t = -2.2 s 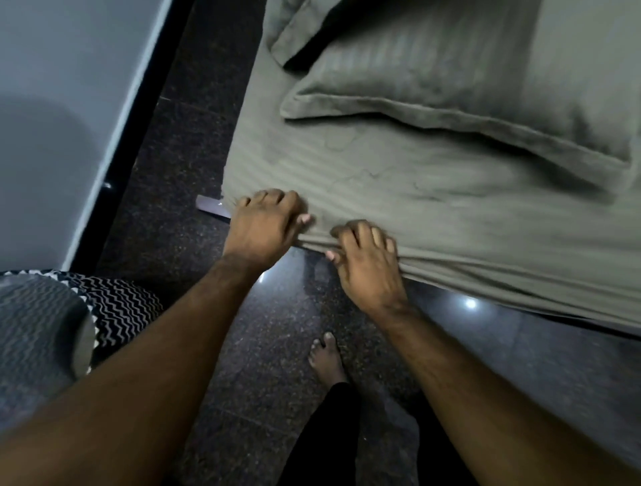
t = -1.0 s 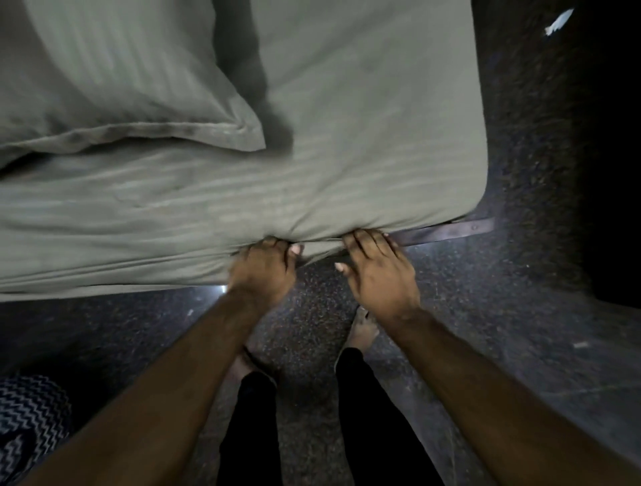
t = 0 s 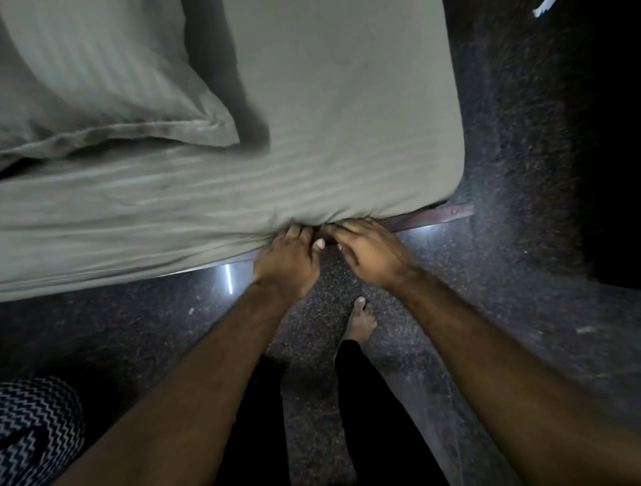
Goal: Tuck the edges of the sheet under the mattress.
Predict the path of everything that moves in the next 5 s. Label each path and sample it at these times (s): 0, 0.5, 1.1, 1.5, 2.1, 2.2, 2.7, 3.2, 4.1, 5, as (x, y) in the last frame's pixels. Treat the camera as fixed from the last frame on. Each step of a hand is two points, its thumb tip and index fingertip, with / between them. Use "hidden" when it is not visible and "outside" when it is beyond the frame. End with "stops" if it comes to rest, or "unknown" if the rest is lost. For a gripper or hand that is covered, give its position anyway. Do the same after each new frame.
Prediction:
olive striped bed sheet: (295, 135) (296, 132) (246, 177) (198, 193) (194, 189) (196, 188) (182, 189) (136, 197) (87, 209) (93, 197)
left hand: (319, 241)/(307, 236) (313, 225)/(307, 241) (193, 274)/(178, 266) (171, 289)/(162, 269) (167, 264)/(173, 264) (170, 255)/(172, 260) (162, 248)/(163, 256) (80, 264)/(76, 274) (28, 297)/(30, 282) (22, 270)/(30, 269)
right hand: (343, 247)/(329, 229) (368, 233)/(374, 222) (232, 271)/(221, 250) (225, 277)/(200, 255) (181, 280)/(189, 259) (173, 276)/(187, 258) (176, 236)/(187, 256) (116, 268)/(116, 259) (67, 307)/(58, 271) (51, 276)/(84, 275)

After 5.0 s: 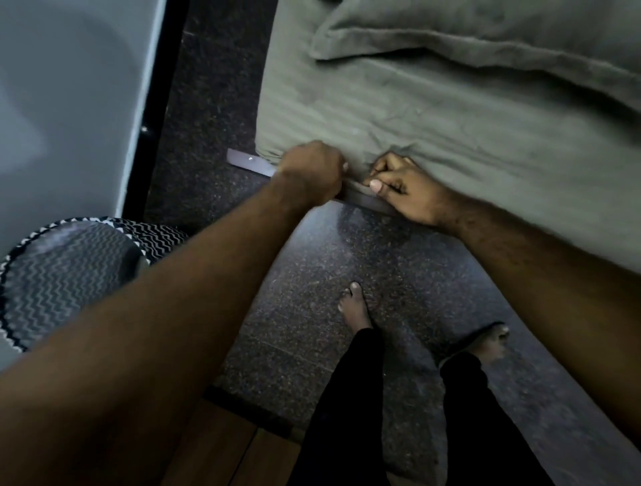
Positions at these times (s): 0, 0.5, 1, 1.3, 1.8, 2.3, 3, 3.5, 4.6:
olive striped bed sheet: (461, 125) (476, 124) (460, 121) (467, 116) (476, 113) (441, 127) (420, 122) (497, 143) (497, 143)
olive striped flanged pillow: (501, 28) (501, 28) (501, 28) (501, 28) (501, 28) (501, 28) (501, 28) (501, 28) outside
left hand: (341, 164)/(332, 163) (336, 183)/(330, 174) (343, 155)/(334, 150) (338, 176)/(322, 161) (331, 167)/(320, 156) (275, 168)/(266, 149) (278, 133)/(276, 123) (327, 95)/(310, 61) outside
right hand: (367, 185)/(372, 194) (372, 183)/(372, 166) (368, 182)/(365, 151) (363, 181)/(361, 149) (374, 187)/(370, 155) (314, 169)/(321, 151) (298, 165)/(297, 109) (373, 115)/(380, 85) outside

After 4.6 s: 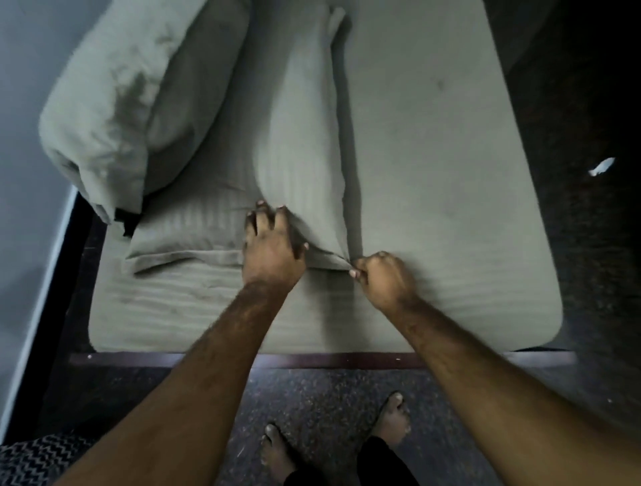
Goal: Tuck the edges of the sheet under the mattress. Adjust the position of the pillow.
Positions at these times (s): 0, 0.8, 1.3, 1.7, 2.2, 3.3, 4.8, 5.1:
olive striped bed sheet: (411, 170) (413, 216) (406, 211) (407, 200) (300, 283) (320, 7) stops
olive pillow with purple showing: (150, 85) (150, 85) (150, 85) (150, 85) (150, 85) (88, 30) (210, 78) (210, 77)
olive striped flanged pillow: (270, 140) (255, 178) (255, 178) (255, 178) (255, 178) (255, 178) (188, 248) (175, 258)
left hand: (302, 246)/(279, 212) (317, 348)/(326, 346) (294, 348)/(277, 317) (269, 353)/(255, 320) (112, 340)/(113, 331) outside/(11, 134) (174, 136)/(142, 130) (174, 142)/(149, 130)
right hand: (353, 275)/(356, 270) (371, 342)/(372, 340) (405, 340)/(409, 337) (413, 350)/(407, 343) (183, 343)/(180, 319) (48, 99)/(95, 37) (216, 107)/(319, 151) (214, 101)/(282, 151)

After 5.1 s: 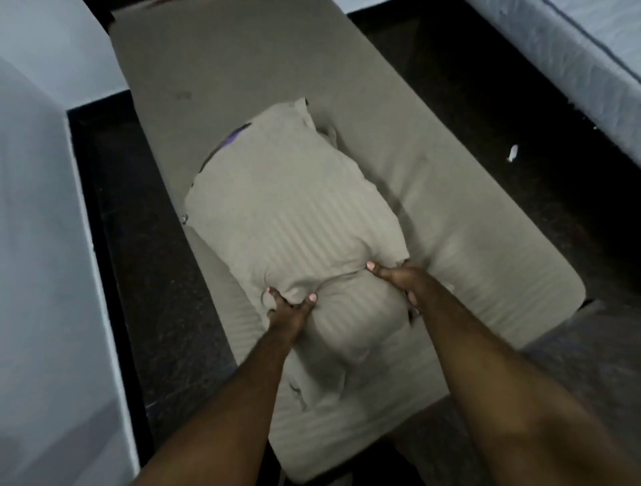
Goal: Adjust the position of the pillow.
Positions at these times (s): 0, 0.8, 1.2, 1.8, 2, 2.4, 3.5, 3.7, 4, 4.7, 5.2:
olive pillow with purple showing: (298, 230) (27, 274) outside (26, 160) (75, 76) (223, 176) (274, 241) stops
olive striped flanged pillow: (335, 376) (147, 203) (85, 168) (172, 127) (220, 74) (329, 185) (317, 233) stops
right hand: (360, 261)/(388, 264) outside outside outside (2, 93)/(89, 114) (214, 240)/(234, 250) (337, 417)/(353, 409) (347, 396)/(357, 389) (340, 340)/(344, 319) (527, 279)/(540, 262) (524, 274)/(540, 260)

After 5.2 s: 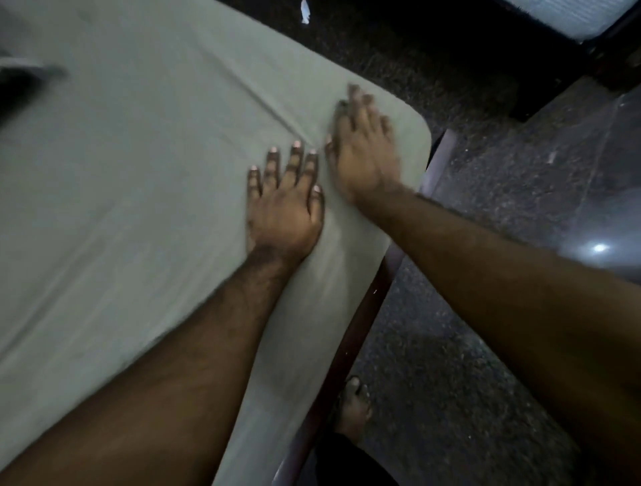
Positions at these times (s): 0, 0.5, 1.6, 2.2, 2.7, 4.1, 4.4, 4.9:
olive striped flanged pillow: (18, 65) (18, 65) (18, 65) (18, 65) (18, 65) outside outside hidden
left hand: (316, 192)/(303, 156) (103, 460)/(118, 422) outside outside unknown
right hand: (331, 139)/(345, 105) (2, 388)/(20, 319) outside outside unknown

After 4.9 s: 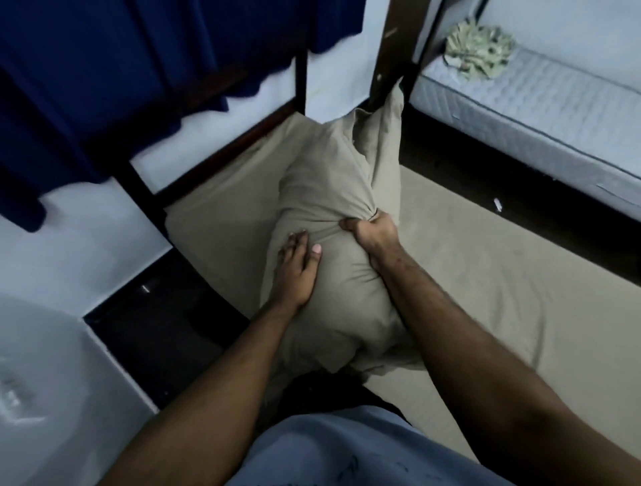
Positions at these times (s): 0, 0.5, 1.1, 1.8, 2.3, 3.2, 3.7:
olive pillow with purple showing: (330, 240) (237, 167) (240, 115) (270, 162) (276, 168) (274, 162) (271, 165)
olive striped flanged pillow: (388, 170) (278, 88) (299, 66) (329, 173) (261, 262) stops
left hand: (316, 246)/(303, 233) (229, 182)/(219, 158) (210, 148)/(212, 113) (247, 189)/(248, 182) (234, 178)/(205, 183) (197, 174)/(212, 174) (194, 173)/(200, 192)
right hand: (340, 219)/(353, 215) (251, 141)/(264, 137) (252, 95)/(264, 97) (280, 171)/(303, 190) (290, 195)/(304, 215) (277, 195)/(277, 205) (277, 195)/(284, 210)

